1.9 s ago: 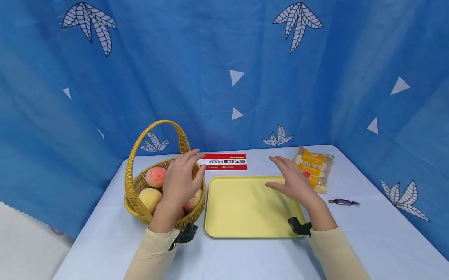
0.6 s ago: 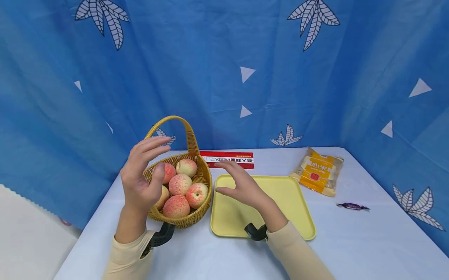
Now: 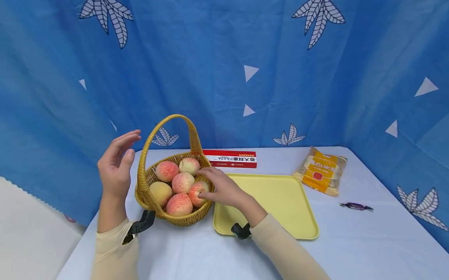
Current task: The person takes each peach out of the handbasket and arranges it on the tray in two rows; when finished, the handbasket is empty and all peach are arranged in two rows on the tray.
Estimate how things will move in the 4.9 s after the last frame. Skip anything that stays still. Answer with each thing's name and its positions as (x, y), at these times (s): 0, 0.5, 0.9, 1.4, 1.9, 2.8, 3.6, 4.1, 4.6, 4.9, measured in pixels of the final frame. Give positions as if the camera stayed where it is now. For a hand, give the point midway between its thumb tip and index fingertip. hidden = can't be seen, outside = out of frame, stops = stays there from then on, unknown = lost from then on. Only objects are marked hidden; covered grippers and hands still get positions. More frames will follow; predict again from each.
pink-red peach: (199, 193) (199, 194) (198, 194) (198, 194) (198, 194) (199, 193) (210, 174) (228, 163) (230, 168) (230, 174)
left hand: (132, 143) (134, 150) (143, 159) (147, 165) (147, 168) (148, 167) stops
right hand: (195, 185) (192, 191) (190, 197) (191, 197) (190, 198) (192, 192) (206, 169) (231, 158) (232, 162) (228, 171)

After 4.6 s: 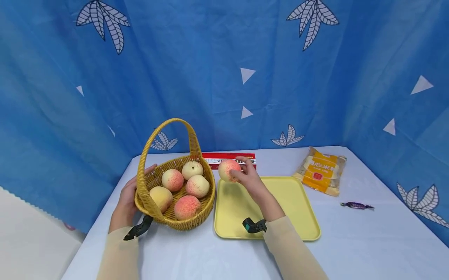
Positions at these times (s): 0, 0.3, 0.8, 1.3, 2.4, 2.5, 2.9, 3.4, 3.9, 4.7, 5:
pink-red peach: (229, 170) (229, 177) (230, 180) stops
right hand: (232, 165) (228, 173) (230, 180) (228, 182) (224, 175) (222, 173) (207, 177) (191, 191) (182, 203) (180, 211) (180, 210)

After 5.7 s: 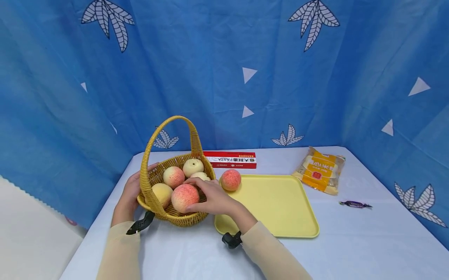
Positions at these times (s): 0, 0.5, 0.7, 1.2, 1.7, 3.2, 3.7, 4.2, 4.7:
pink speckled peach: (185, 198) (188, 199) (195, 196) (218, 176) (239, 168) (252, 180) stops
right hand: (182, 198) (188, 198) (195, 195) (218, 174) (238, 168) (251, 180) stops

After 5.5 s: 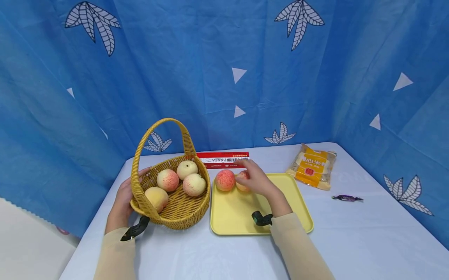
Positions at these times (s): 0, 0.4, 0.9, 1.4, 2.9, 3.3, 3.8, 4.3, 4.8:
pink and cream speckled peach: (194, 185) (194, 185) (194, 185) (194, 185) (189, 192) (186, 190) (187, 186) (192, 187) (215, 174)
right hand: (234, 172) (223, 172) (202, 183) (196, 189) (181, 192) (180, 189) (183, 186) (188, 185) (215, 172)

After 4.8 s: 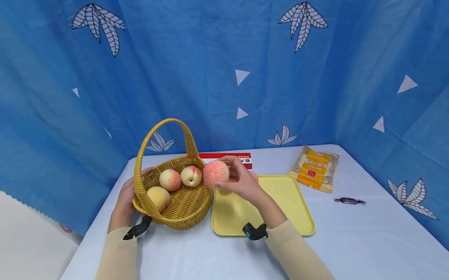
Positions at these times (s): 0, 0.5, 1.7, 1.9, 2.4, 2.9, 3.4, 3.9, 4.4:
pink and cream speckled peach: (216, 174) (238, 167) (267, 169) (270, 173) (271, 178) (270, 180) stops
right hand: (216, 172) (236, 164) (266, 166) (268, 170) (269, 175) stops

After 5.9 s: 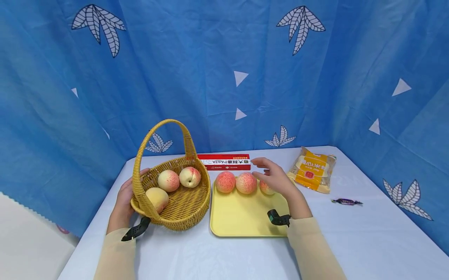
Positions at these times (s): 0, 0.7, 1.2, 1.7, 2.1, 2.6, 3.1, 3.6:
right hand: (252, 168) (228, 177) (216, 185) (202, 193) (196, 190) (184, 182) stops

